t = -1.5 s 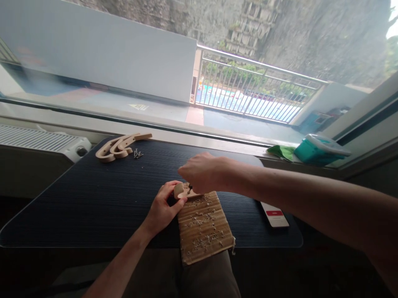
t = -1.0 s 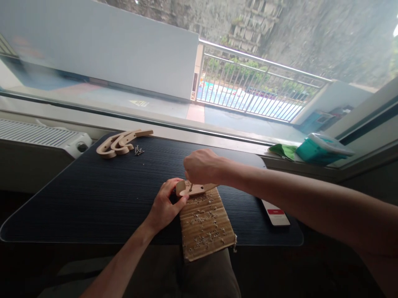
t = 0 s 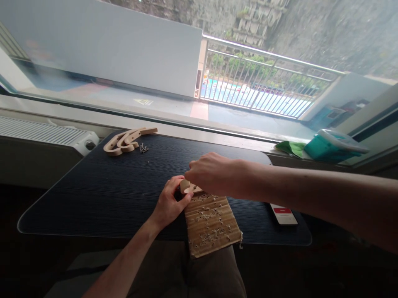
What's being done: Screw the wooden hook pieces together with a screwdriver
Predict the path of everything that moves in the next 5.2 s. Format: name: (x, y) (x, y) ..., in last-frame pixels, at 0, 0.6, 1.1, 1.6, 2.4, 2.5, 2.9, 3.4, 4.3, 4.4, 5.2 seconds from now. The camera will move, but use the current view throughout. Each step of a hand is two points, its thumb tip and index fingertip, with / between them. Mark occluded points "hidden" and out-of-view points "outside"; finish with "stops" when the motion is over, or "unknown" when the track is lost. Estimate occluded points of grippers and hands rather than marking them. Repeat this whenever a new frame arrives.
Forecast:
black-handled screwdriver: (195, 186) (198, 184) (199, 182) (199, 184) (199, 187) (198, 186) (197, 184) (198, 181) (202, 180) (202, 181) (198, 182)
right hand: (198, 185)/(196, 187) (199, 184)/(198, 180) (199, 180)/(200, 180) (195, 184)/(198, 190) (199, 183)/(200, 186) (198, 181)/(198, 183) (196, 178)/(199, 175) (203, 178)/(205, 181) (205, 178)/(208, 179) (205, 178)/(208, 177) (200, 178)/(200, 177)

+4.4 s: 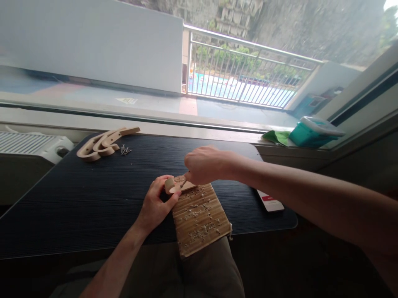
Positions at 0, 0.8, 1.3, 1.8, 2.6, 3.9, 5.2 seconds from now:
black-handled screwdriver: (186, 179) (182, 181) (181, 185) (181, 180) (182, 182) (181, 185) (184, 178)
right hand: (188, 176)/(192, 175) (183, 176)/(184, 175) (182, 181)/(183, 186) (181, 178)/(183, 175) (179, 175)/(187, 174) (179, 179)/(184, 184) (184, 179)/(184, 175)

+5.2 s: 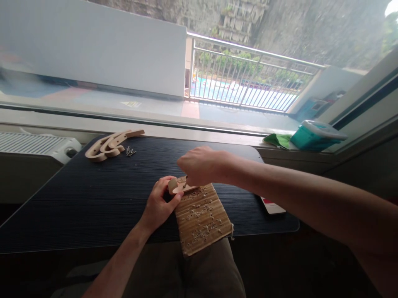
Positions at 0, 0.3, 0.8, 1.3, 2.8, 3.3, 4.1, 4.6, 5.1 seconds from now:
black-handled screwdriver: (187, 179) (185, 182) (186, 172) (183, 178) (184, 176) (184, 175) (193, 169) (213, 171) (213, 174)
right hand: (187, 180)/(187, 175) (186, 179)/(186, 182) (182, 176)/(183, 169) (183, 174)/(185, 177) (192, 170)/(189, 176) (179, 168)/(185, 170) (191, 165)/(197, 168) (211, 170)/(211, 169) (212, 172)/(211, 174)

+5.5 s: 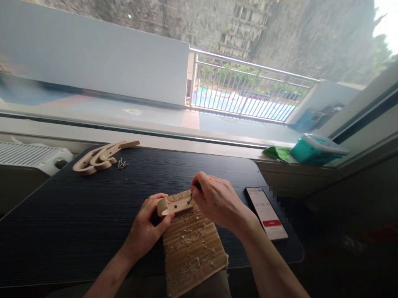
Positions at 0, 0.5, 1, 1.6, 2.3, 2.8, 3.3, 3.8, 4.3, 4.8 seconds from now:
black-handled screwdriver: (195, 190) (195, 185) (189, 196) (189, 197) (192, 195) (193, 196) (190, 196) (190, 196) (192, 194) (187, 202)
right hand: (194, 187)/(194, 189) (188, 180)/(194, 181) (194, 191)/(191, 196) (197, 194)/(192, 196) (198, 194)/(193, 194) (189, 190)/(197, 189) (196, 194)/(197, 198) (195, 194)/(193, 195) (190, 193)/(194, 191) (190, 196)/(190, 202)

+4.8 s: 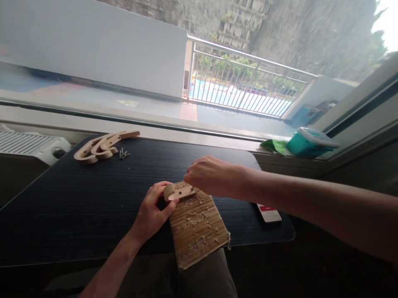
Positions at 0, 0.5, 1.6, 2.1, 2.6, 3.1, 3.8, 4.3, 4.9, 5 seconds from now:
black-handled screwdriver: (193, 187) (194, 180) hidden (194, 182) (193, 180) (189, 179) (182, 190) (179, 191) (175, 192) (174, 193)
right hand: (196, 181)/(195, 187) (196, 179)/(194, 180) (192, 186)/(194, 192) (195, 184)/(196, 182) (198, 182)/(199, 184) (192, 181)/(195, 183) (186, 190)/(188, 196) (180, 193)/(182, 194) (184, 191)/(183, 193) (180, 189)/(181, 194)

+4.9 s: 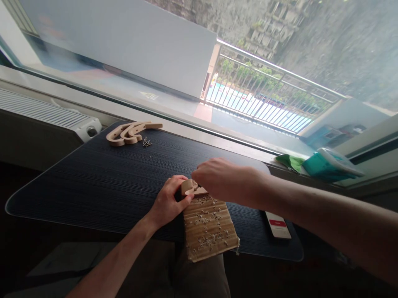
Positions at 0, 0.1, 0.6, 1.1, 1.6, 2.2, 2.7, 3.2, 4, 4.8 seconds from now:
black-handled screwdriver: (198, 186) (196, 187) (200, 180) (201, 183) (200, 184) (204, 178) (199, 184) (199, 187) stops
right hand: (207, 187)/(204, 189) (204, 184)/(202, 190) (202, 185)/(200, 180) (203, 181)/(205, 184) (210, 183)/(205, 187) (207, 181)/(205, 180) (196, 177)/(202, 180) (203, 185)/(203, 188) stops

